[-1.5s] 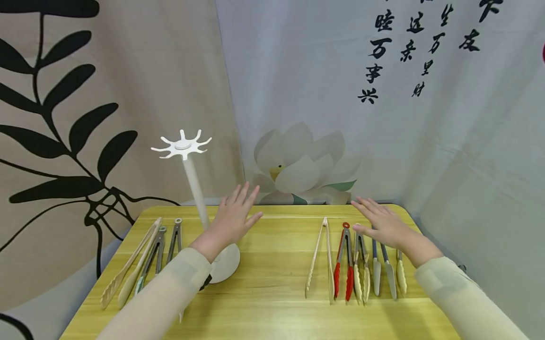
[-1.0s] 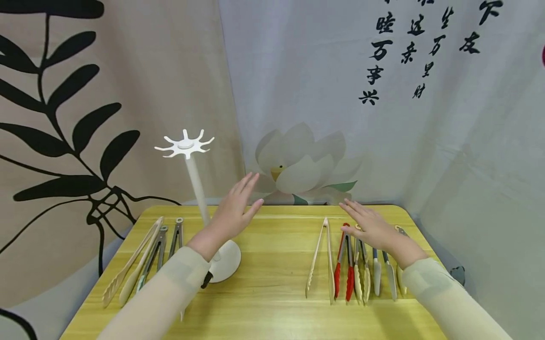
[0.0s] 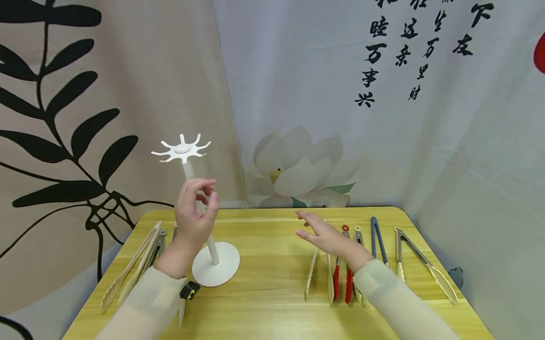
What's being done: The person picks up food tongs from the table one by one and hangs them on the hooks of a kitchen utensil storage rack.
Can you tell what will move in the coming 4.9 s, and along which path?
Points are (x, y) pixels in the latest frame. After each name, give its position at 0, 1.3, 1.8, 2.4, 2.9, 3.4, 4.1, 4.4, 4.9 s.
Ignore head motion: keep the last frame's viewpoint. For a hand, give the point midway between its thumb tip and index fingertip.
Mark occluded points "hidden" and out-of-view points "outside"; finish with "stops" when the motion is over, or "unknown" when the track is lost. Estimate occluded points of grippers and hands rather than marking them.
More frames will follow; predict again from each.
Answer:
white utensil rack: (201, 212) (201, 212) (201, 212) (201, 210) (201, 210) (203, 210) (208, 210) (212, 211) (217, 211)
left hand: (209, 188) (179, 178) (182, 176) (185, 179) (187, 178) (190, 177) (196, 177) (200, 178) (206, 178)
right hand: (290, 220) (222, 225) (202, 220) (199, 217) (199, 216) (200, 216) (206, 216) (209, 216) (215, 216)

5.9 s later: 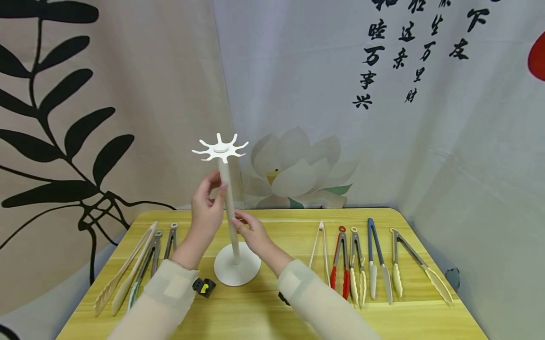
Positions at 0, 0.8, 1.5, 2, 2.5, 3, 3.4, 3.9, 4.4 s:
white utensil rack: (231, 211) (244, 210) (256, 210) (262, 209) (266, 208) stops
left hand: (221, 177) (236, 176) (250, 176) (256, 177) (261, 175) (264, 175) (254, 181) (228, 198) (203, 219)
right hand: (227, 216) (240, 214) (252, 213) (257, 213) (261, 212) (263, 212) (265, 209) (279, 197) (293, 174)

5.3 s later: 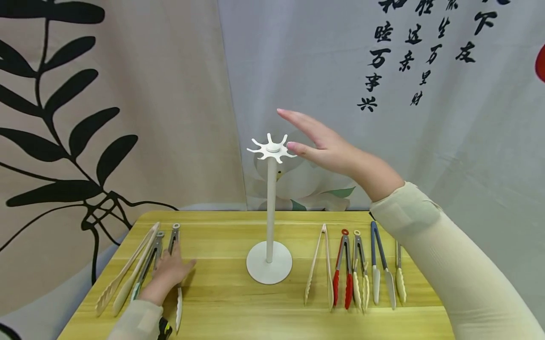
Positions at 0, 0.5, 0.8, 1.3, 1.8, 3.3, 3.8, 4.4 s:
steel tongs with white tips: (171, 271) (171, 271) (171, 271) (172, 272) (173, 271) (176, 261) (183, 247) (196, 231)
left hand: (181, 249) (177, 252) (178, 254) (170, 262) (169, 264) (174, 246) (182, 235) (192, 220)
right hand: (278, 131) (267, 138) (263, 144) (264, 149) (269, 152) stops

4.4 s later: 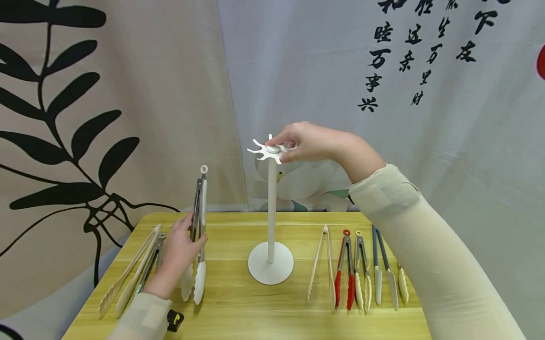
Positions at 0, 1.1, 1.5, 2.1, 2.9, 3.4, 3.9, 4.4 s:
steel tongs with white tips: (198, 232) (208, 216) (215, 211) (224, 207) (229, 207) (232, 209) (234, 211) (237, 210)
left hand: (194, 221) (203, 209) (209, 207) (218, 204) (223, 207) (227, 211) (228, 211) (232, 210)

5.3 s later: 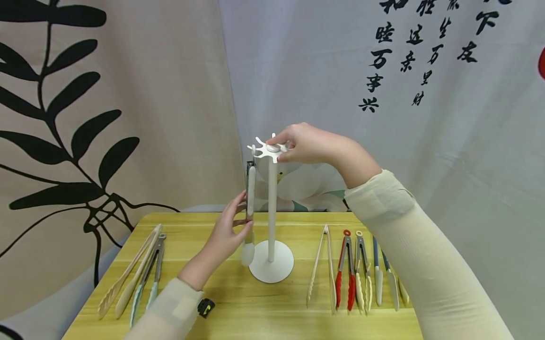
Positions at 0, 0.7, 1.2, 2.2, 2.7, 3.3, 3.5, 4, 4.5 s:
left hand: (245, 206) (249, 206) (247, 207) (215, 218) (198, 227) (180, 244) (175, 247) (166, 258) (162, 260)

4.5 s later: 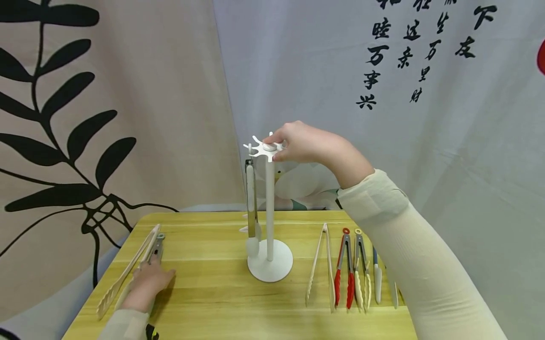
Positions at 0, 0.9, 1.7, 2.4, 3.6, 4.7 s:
steel tongs with mint green tips: (151, 271) (152, 272) (158, 272) (163, 263) (176, 232) (193, 220)
left hand: (160, 261) (150, 276) (157, 281) (157, 272) (172, 235) (190, 224)

